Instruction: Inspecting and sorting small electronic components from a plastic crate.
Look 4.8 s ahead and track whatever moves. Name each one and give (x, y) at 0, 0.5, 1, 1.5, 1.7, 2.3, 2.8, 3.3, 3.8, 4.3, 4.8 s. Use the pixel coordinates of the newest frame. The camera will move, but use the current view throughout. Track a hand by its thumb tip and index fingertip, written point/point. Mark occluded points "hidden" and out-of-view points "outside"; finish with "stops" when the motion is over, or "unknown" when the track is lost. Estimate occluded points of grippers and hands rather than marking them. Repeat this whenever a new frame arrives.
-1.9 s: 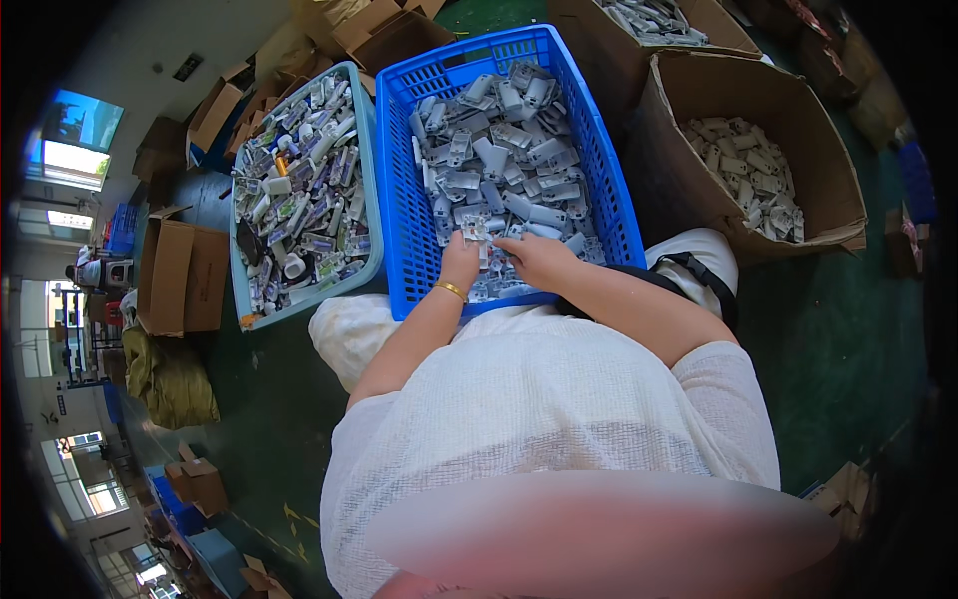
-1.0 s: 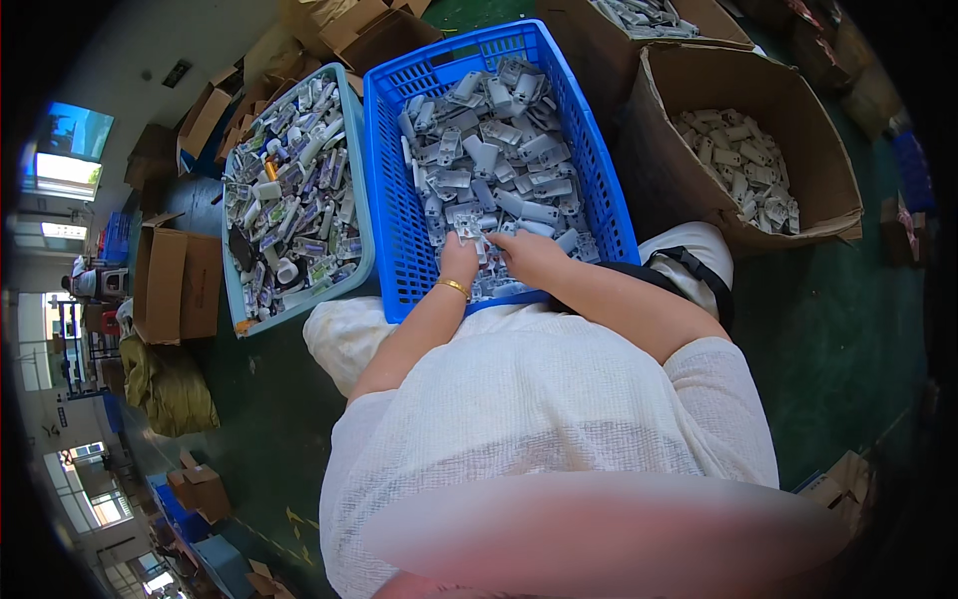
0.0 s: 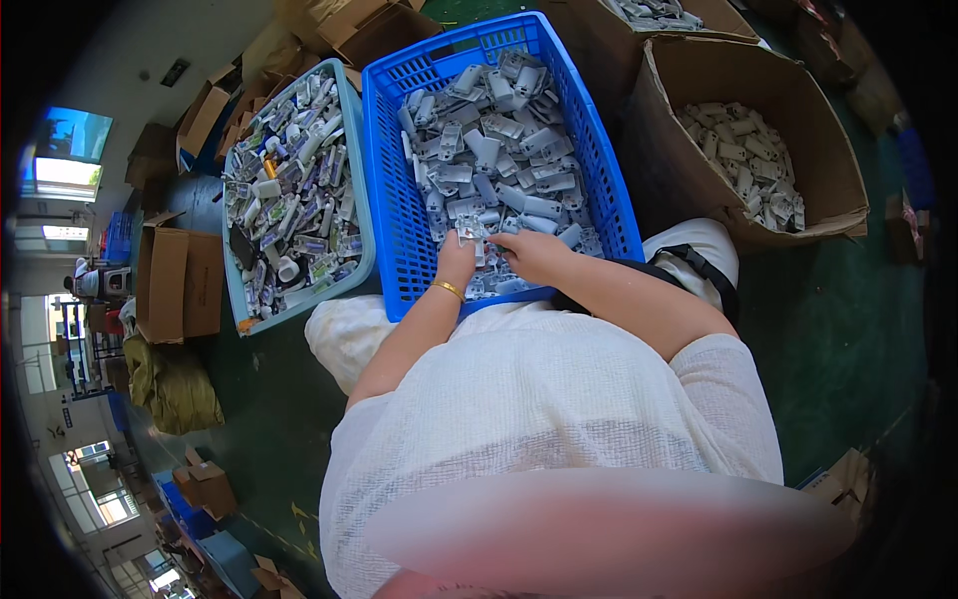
white plastic casing: (472, 232) (476, 229) (457, 215) (605, 124) (713, 107) hidden hidden hidden hidden hidden hidden
green-handled screwdriver: (501, 246) (502, 244) (510, 246) (510, 258) (518, 260) (525, 276) (523, 273) (518, 274) (520, 272) (511, 250) (499, 245)
left hand: (469, 241)/(465, 237) (476, 237)/(476, 232) (458, 231)/(455, 223) (593, 134)/(591, 122) (606, 102)/(601, 84) (468, 294)/(474, 286) (459, 301)/(465, 296) (459, 313)/(460, 312) (464, 310)/(454, 311) (466, 267)/(470, 263) (474, 238)/(476, 229)
right hand: (509, 256)/(493, 242) (512, 257)/(496, 240) (515, 255)/(503, 239) (528, 270)/(512, 259) (530, 269)/(514, 258) (530, 286)/(518, 271) (531, 280)/(517, 269) (525, 284)/(513, 270) (526, 282)/(514, 269) (516, 263)/(502, 244) (509, 256)/(490, 241)

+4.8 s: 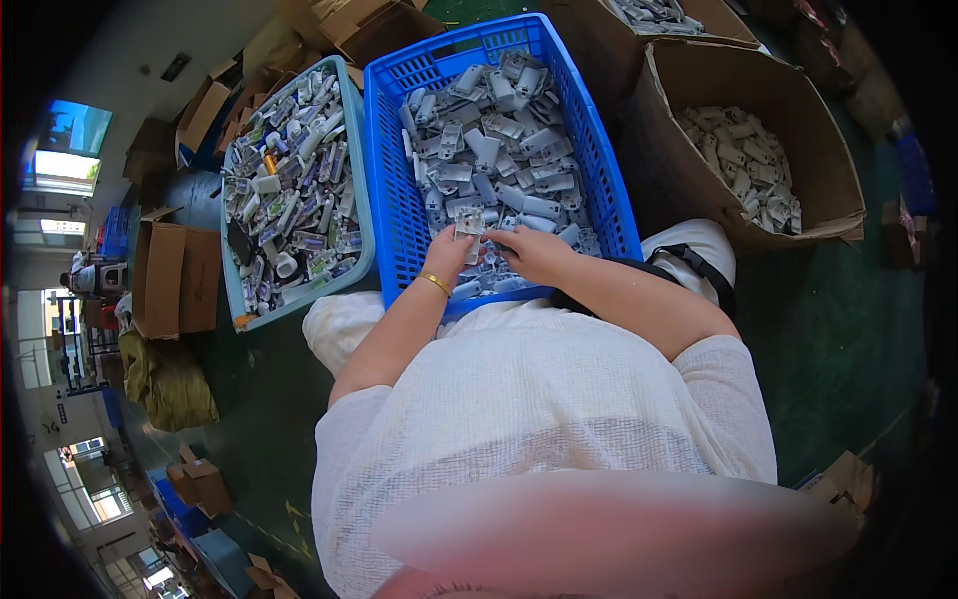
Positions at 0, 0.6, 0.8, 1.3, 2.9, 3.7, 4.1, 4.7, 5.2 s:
green-handled screwdriver: (498, 244) (498, 239) (496, 243) (496, 246) (513, 265) (518, 265) (516, 250) (514, 242) (497, 241)
left hand: (473, 236)/(475, 228) (476, 233)/(475, 226) (470, 235)/(469, 227) (470, 236)/(472, 231) (469, 227)/(469, 215) (462, 222)/(455, 219) (466, 211)/(461, 202) (454, 225)/(446, 200) (469, 233)/(470, 220)
right hand: (507, 255)/(489, 239) (507, 250)/(494, 231) (506, 252)/(490, 237) (506, 254)/(490, 238) (519, 271)/(508, 258) (519, 276)/(511, 260) (519, 262)/(509, 244) (515, 256)/(506, 235) (501, 253)/(487, 233)

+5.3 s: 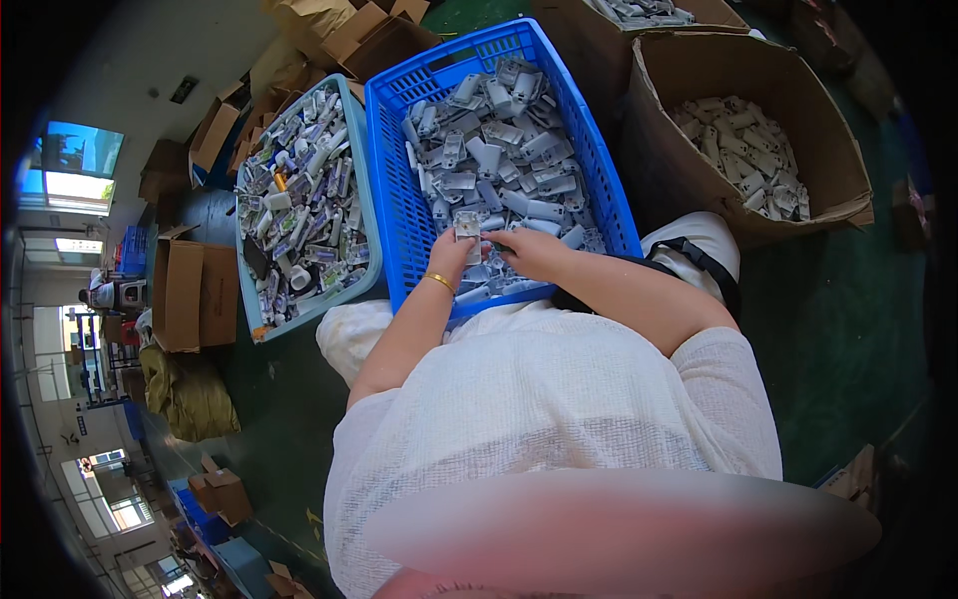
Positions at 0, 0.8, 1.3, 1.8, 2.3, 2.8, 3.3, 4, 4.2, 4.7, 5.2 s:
green-handled screwdriver: (500, 246) (515, 221) (496, 246) (496, 245) (496, 244) (512, 263) (507, 260) (526, 272) (524, 266) (515, 237) (508, 231)
white plastic casing: (467, 234) (475, 235) (468, 235) (468, 235) (471, 233) (493, 204) hidden hidden hidden hidden hidden
white plastic casing: hidden hidden hidden hidden hidden hidden hidden hidden (490, 226) (470, 224) (453, 214)
left hand: (475, 240)/(477, 228) (481, 239)/(481, 228) (475, 240)/(474, 229) (476, 240)/(475, 230) (479, 239)/(476, 230) (495, 214)/(498, 206) (498, 201)/(494, 186) (505, 264)/(505, 259) (485, 221)/(484, 217) (474, 223)/(474, 217) (449, 226)/(448, 201)
right hand: (503, 258)/(489, 240) (516, 239)/(503, 218) (502, 255)/(489, 241) (502, 253)/(490, 239) (506, 254)/(492, 239) (524, 270)/(506, 261) (523, 268)/(506, 259) (529, 279)/(520, 270) (526, 276)/(517, 262) (515, 249)/(506, 231) (512, 244)/(501, 224)

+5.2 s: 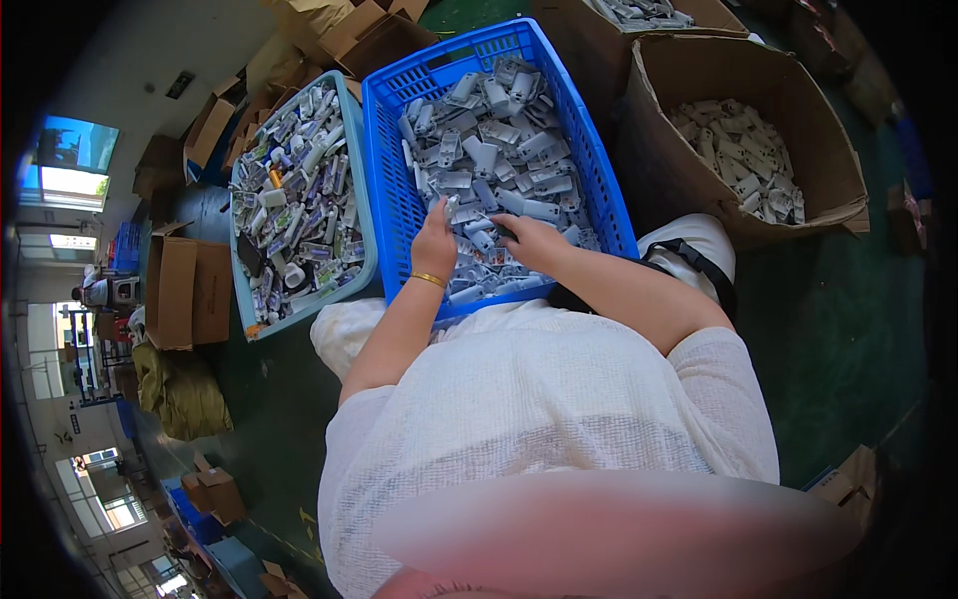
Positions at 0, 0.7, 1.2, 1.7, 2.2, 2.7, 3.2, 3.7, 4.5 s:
green-handled screwdriver: (504, 231) (492, 242) (494, 237) (494, 242) (501, 232) (514, 249) (518, 233) (518, 229) (518, 222)
white plastic casing: (449, 213) (457, 228) (460, 227) (462, 226) (452, 215) (550, 143) hidden hidden hidden
left hand: (445, 225)/(444, 200) (457, 233)/(457, 224) (464, 231)/(463, 224) (462, 232)/(461, 222) (457, 230)/(453, 218) (544, 150)/(551, 139) (480, 226)/(473, 216) (518, 276)/(523, 264) (461, 215)/(456, 192)
right hand: (508, 244)/(497, 223) (495, 253)/(480, 235) (500, 246)/(488, 231) (498, 253)/(486, 237) (506, 241)/(496, 223) (524, 258)/(516, 248) (521, 246)/(517, 226) unknown

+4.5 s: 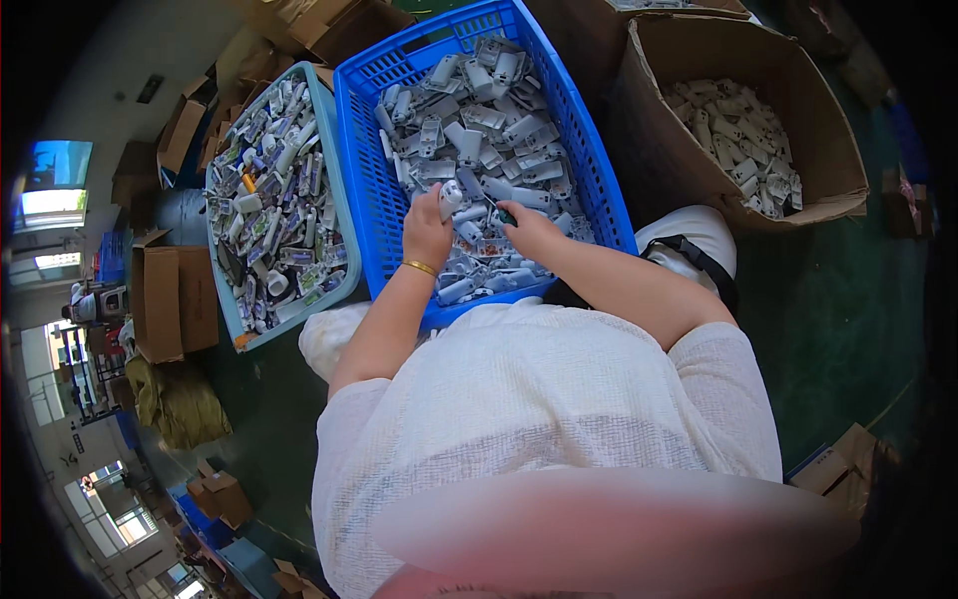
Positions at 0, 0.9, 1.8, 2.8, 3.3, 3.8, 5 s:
green-handled screwdriver: (504, 216) (476, 240) (477, 238) (504, 245) (519, 212) (504, 217) (493, 203)
white plastic casing: (449, 198) (445, 225) (447, 224) (711, 62) hidden hidden hidden
left hand: (444, 212)/(437, 189) (448, 230)/(448, 221) (450, 230)/(448, 221) (585, 72)/(575, 47) (499, 279)/(507, 264) (495, 287)/(497, 280) (477, 232)/(475, 209)
right hand: (504, 229)/(500, 207) (485, 247)/(470, 230) (484, 251)/(471, 234) (514, 254)/(501, 240) (514, 220)/(513, 202) (499, 226)/(497, 208) (480, 216)/(480, 196)

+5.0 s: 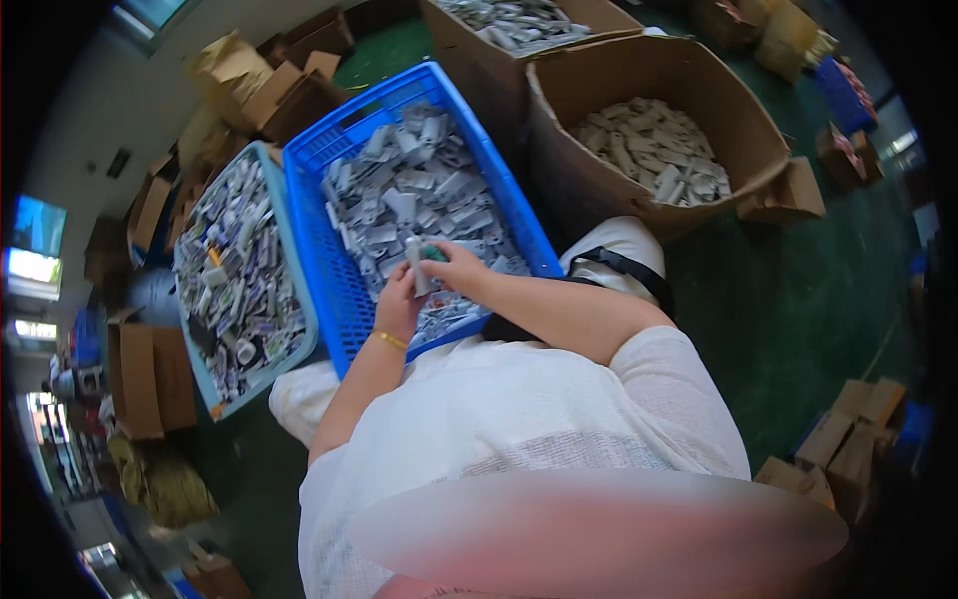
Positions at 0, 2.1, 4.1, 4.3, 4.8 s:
green-handled screwdriver: (433, 253) (422, 291) (421, 280) (449, 283) (450, 274)
white plastic casing: (418, 265) (396, 279) (391, 276) (376, 264) (617, 108)
left hand: (421, 281)/(417, 261) (399, 286)/(396, 278) (390, 284)/(380, 275) (390, 287)/(385, 274) (460, 138)/(467, 135)
right hand: (421, 266)/(421, 249) (429, 301)/(413, 288) (425, 290)/(410, 275) (450, 293)/(442, 277) (452, 286)/(445, 268)

